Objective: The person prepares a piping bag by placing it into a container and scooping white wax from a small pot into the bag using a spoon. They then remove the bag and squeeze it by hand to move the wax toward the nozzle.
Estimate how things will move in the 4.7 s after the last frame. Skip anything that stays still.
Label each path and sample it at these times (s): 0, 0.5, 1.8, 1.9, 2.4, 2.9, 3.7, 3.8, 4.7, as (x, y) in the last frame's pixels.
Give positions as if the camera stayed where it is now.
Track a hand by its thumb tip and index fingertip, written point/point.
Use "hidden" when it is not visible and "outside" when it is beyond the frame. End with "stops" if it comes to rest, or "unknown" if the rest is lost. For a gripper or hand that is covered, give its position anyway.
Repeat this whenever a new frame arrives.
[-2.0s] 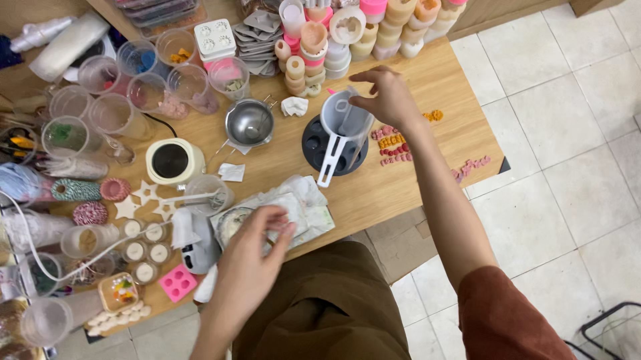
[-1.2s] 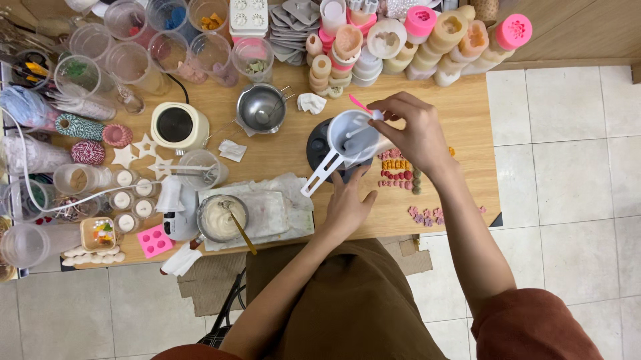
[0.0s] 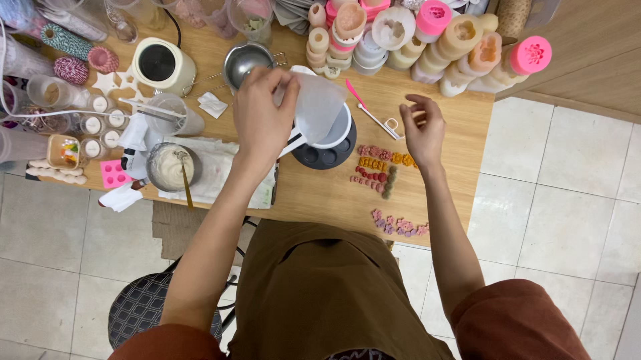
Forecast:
white plastic funnel with handle: (333, 128) (335, 116) (447, 122) (449, 123) (443, 122) stops
clear plastic piping bag: (317, 105) (253, 70) (361, 115) (365, 119) (359, 139) (343, 126) (343, 113) (343, 118) (337, 122)
left hand: (295, 80)/(290, 85) (204, 42)/(198, 43) (339, 107)/(327, 109) (337, 114)/(327, 118) (354, 132)/(320, 141) (334, 119)/(317, 122) (315, 119)/(329, 110) (316, 121)/(328, 104) (325, 129)/(316, 107)
right hand: (401, 108)/(408, 98) (292, 134)/(284, 122) (441, 148)/(445, 136) (443, 151)/(444, 139) (359, 170)/(381, 139) (368, 114)/(363, 105) (381, 108)/(354, 98) (374, 112)/(353, 98) (364, 120)/(355, 106)

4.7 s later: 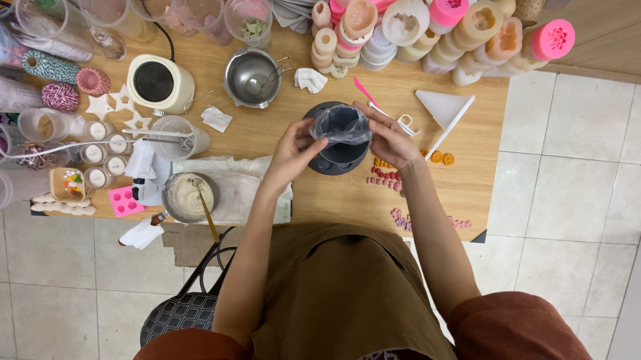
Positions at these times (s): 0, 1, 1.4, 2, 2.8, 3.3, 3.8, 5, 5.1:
clear plastic piping bag: (340, 125) (340, 129) (339, 125) (343, 130) (342, 134) (343, 148) (351, 151) (349, 132) (349, 132)
left hand: (330, 138)/(317, 113) (362, 185)/(313, 128) (329, 142)/(312, 119) (321, 142)/(324, 138) (326, 139)/(326, 138) (327, 153)/(323, 148) (336, 148)/(328, 146) (317, 108)/(317, 96) (322, 128)/(318, 118)
right hand: (370, 122)/(358, 106) (372, 124)/(362, 97) (352, 149)/(378, 135) (365, 155)/(364, 152) (367, 151)/(363, 151) (367, 153)/(365, 149) (365, 150)/(379, 137) (391, 131)/(375, 126) (386, 125)/(380, 131)

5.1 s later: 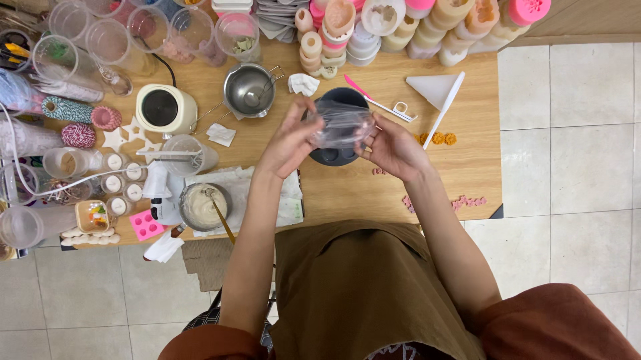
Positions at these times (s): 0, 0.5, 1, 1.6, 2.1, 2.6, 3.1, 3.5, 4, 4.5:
small steel pot of white wax: (204, 206) (204, 206) (204, 206) (204, 206) (204, 206) (204, 206) (204, 206) (204, 206) (207, 188) (217, 191)
gold-handled spoon: (221, 217) (221, 217) (221, 217) (221, 217) (221, 217) (221, 217) (221, 217) (221, 217) (197, 198) (213, 178)
left hand: (316, 123)/(310, 115) (335, 147)/(350, 124) (328, 143)/(331, 125) (325, 149)/(330, 140) (342, 147)/(332, 143) (327, 145)/(327, 141) (320, 164)/(319, 144) (134, 224)/(120, 220) (184, 218)/(189, 228) (196, 232)/(204, 244)
right hand: (374, 112)/(370, 118) (360, 143)/(352, 127) (363, 144)/(355, 128) (363, 142)/(353, 135) (348, 155)/(347, 137) (359, 143)/(353, 136) (344, 160)/(340, 135) (258, 226)/(234, 219) (210, 217)/(191, 213) (223, 188)/(209, 185)

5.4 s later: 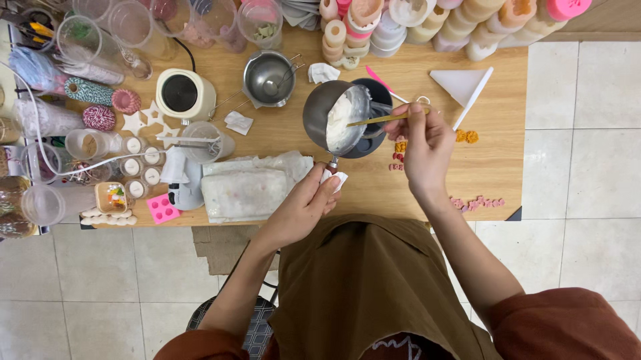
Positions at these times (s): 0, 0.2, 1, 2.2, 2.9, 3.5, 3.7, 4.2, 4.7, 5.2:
small steel pot of white wax: (335, 117) (331, 115) (332, 116) (337, 111) (337, 117) (329, 106) (333, 107) (339, 123) (337, 108) (338, 101)
gold-handled spoon: (379, 119) (364, 125) (374, 115) (365, 123) (374, 106) (379, 116) (372, 125) (360, 119) (384, 107) (379, 110)
left hand: (339, 180)/(338, 186) (342, 176)/(343, 183) (336, 179)/(340, 187) (329, 172)/(330, 183) (323, 172)/(327, 186) (327, 163)/(332, 173) (328, 165)/(334, 173) (319, 169)/(312, 186) (327, 175)/(329, 176) (334, 166)/(335, 168)
right hand: (417, 104)/(396, 112) (404, 111)/(382, 119) (416, 102)/(397, 108) (392, 132)/(388, 128) (403, 99)/(395, 104) (419, 107)/(395, 112) (418, 122)/(401, 127) (392, 135)/(373, 130) (429, 104)/(409, 105) (411, 103)/(389, 107)

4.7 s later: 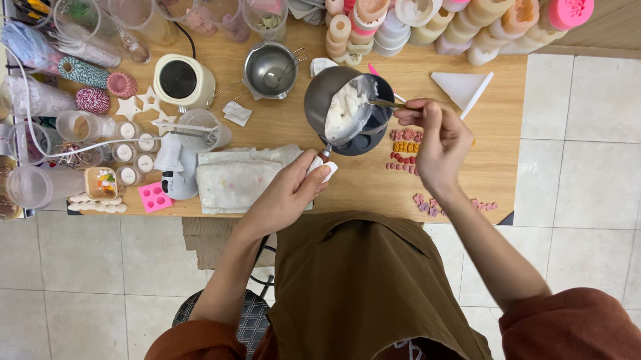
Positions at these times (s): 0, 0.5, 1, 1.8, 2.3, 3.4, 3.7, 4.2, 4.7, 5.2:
small steel pot of white wax: (339, 103) (340, 96) (313, 97) (308, 93) (338, 69) (329, 78) (347, 107) (342, 106) (319, 89) (341, 78)
gold-handled spoon: (386, 104) (381, 107) (404, 98) (374, 129) (372, 136) (411, 102) (381, 102) (391, 107) (388, 106) (364, 134)
left hand: (326, 170)/(328, 172) (334, 162)/(334, 164) (313, 152)/(313, 163) (310, 149)/(313, 157) (354, 120)/(360, 123) (340, 134)/(344, 136) (335, 166)/(338, 165) (333, 163)/(335, 168) (318, 145)/(319, 153) (350, 128)/(357, 130)
right hand: (432, 102)/(412, 103) (413, 100)/(391, 104) (455, 90)/(431, 94) (385, 138)/(382, 130) (387, 158)/(374, 138) (462, 112)/(445, 107) (410, 112)/(402, 107) (430, 94)/(407, 102) (417, 96)/(406, 101) (383, 151)/(371, 135)

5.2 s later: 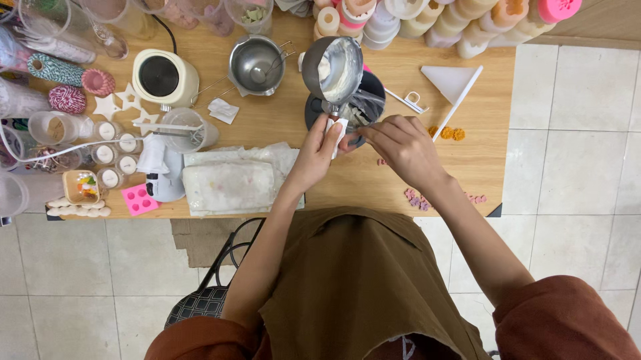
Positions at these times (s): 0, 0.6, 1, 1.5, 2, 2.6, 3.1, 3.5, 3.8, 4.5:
small steel pot of white wax: (332, 69) (333, 71) (334, 80) (329, 86) (325, 87) (321, 65) (321, 66) (323, 66) (341, 83) (348, 111)
gold-handled spoon: (356, 128) (379, 139) (394, 93) (373, 107) (363, 121) (379, 121) (374, 145) (385, 148) (406, 116) (371, 100)
left hand: (341, 121)/(349, 123) (342, 125)/(350, 126) (330, 144)/(334, 149) (334, 153)/(339, 147) (337, 149)/(336, 143) (338, 122)/(344, 120) (341, 119)/(347, 121) (342, 118)/(348, 119) (332, 142)/(343, 146) (321, 171)/(327, 184)
right hand: (376, 146)/(363, 129) (403, 175)/(387, 152) (429, 111)/(419, 105) (412, 117)/(396, 109) (394, 119)/(373, 120) (394, 139)/(390, 131) (381, 173)/(376, 155) (401, 186)/(394, 167) (456, 129)/(441, 129) (417, 109)/(400, 108)

